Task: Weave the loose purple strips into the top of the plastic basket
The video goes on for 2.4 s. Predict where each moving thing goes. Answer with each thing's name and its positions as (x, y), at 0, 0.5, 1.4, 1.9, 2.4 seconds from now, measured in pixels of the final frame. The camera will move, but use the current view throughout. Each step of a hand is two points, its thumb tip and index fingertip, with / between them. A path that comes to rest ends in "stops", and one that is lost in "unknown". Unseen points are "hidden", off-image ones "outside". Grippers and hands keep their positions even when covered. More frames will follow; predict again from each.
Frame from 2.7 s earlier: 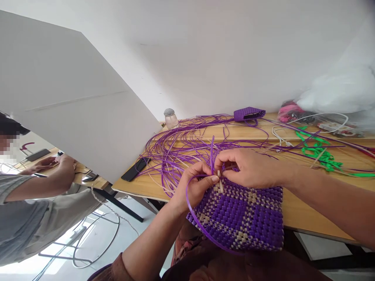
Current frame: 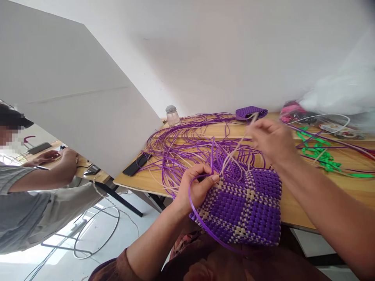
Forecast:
long purple weaving strip: (198, 219) (208, 215) (224, 204) (187, 207) (197, 219)
beige plastic strip: (237, 147) (223, 163) hidden hidden hidden
left hand: (222, 175)/(215, 179) (218, 169)/(218, 181) (212, 167)/(213, 172) (207, 166)/(208, 167) (225, 193)/(206, 154)
right hand: (243, 132)/(249, 136) (221, 152)/(218, 159) (218, 169)/(222, 172) (223, 176)/(222, 175) (231, 185)/(231, 178)

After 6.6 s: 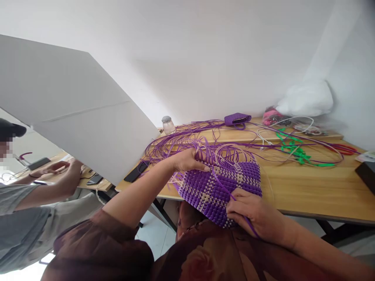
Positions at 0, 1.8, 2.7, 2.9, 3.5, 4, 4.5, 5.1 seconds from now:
long purple weaving strip: (233, 199) (217, 236) (217, 181) (290, 176) (219, 159) hidden hidden hidden
right hand: (232, 212)/(233, 218) (207, 178)/(207, 185) (207, 180)/(209, 184) (225, 143)/(226, 156) (217, 159)/(213, 152) (217, 154)/(211, 153) (226, 159)/(219, 158) (225, 165)/(221, 167)

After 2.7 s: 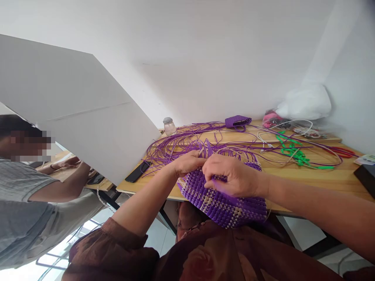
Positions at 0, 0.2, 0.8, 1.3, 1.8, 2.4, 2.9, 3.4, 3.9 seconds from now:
long purple weaving strip: (220, 180) (290, 175) (221, 158) hidden hidden hidden (275, 206) (265, 176) hidden
left hand: (212, 165)/(210, 168) (217, 169)/(217, 166) (218, 167)/(212, 165) (218, 168)/(216, 163) (216, 166)/(212, 165) (216, 166)/(212, 166) (218, 169)/(215, 166) (220, 170)/(215, 165) (221, 171)/(217, 167)
right hand: (209, 179)/(211, 182) (227, 143)/(228, 156) (220, 158)/(216, 151) (220, 154)/(213, 153) (228, 159)/(221, 158) (227, 164)/(223, 167) (222, 164)/(222, 170) (215, 161)/(214, 163) (213, 159)/(209, 159)

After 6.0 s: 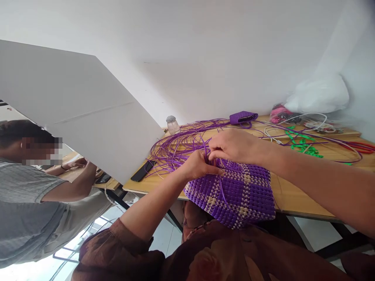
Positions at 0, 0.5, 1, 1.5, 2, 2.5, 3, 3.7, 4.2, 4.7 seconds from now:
long purple weaving strip: hidden (288, 197) (283, 191) (296, 200) (299, 219) hidden hidden hidden hidden (292, 184)
short purple plastic strip: (222, 187) (220, 187) (217, 186) (215, 183) (217, 184) (217, 184) (217, 185) (215, 188) (213, 189) hidden
right hand: (211, 154)/(217, 158) (204, 156)/(219, 154) (217, 154)/(229, 156) (225, 158)/(232, 162) (223, 158)/(221, 164) (223, 158)/(227, 164) (220, 162)/(220, 167) (213, 167)/(218, 173) (215, 178)/(214, 170) (210, 158)/(213, 163)

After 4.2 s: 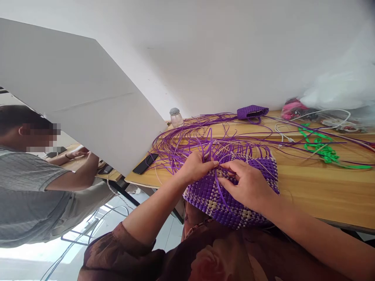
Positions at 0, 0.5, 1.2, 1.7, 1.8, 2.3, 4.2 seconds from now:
long purple weaving strip: hidden (314, 191) (307, 206) hidden hidden hidden (205, 90)
left hand: (220, 163)/(214, 166) (221, 163)/(219, 165) (226, 170)/(215, 168) (223, 170)/(213, 168) (222, 170)/(213, 167) (223, 170)/(214, 169) (224, 166)/(213, 164)
right hand: (221, 177)/(220, 168) (216, 155)/(220, 160) (216, 155)/(222, 162) (235, 139)/(238, 151) (232, 162)/(235, 168) (231, 162)/(227, 167) (226, 124)/(218, 135)

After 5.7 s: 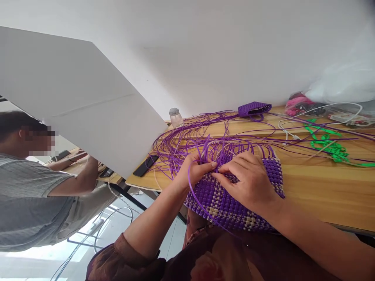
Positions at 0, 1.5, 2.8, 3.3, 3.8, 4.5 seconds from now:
purple and beige woven basket: (236, 197) (238, 194) (240, 197) (239, 198) (249, 198) (248, 201)
long purple weaving strip: (196, 199) (197, 205) (206, 202) (215, 195) (229, 212) (235, 208)
short purple plastic strip: hidden (215, 184) (225, 115) (227, 128) hidden hidden
left hand: (220, 164)/(213, 165) (213, 170)/(208, 172) (219, 172)/(213, 176) (220, 180)/(217, 172) (240, 175)/(240, 173) (239, 181)/(232, 175)
right hand: (216, 174)/(223, 176) (218, 191)/(224, 199) (221, 120)/(225, 123) (226, 119)/(228, 124) (251, 153)/(249, 153) (234, 152)/(224, 152)

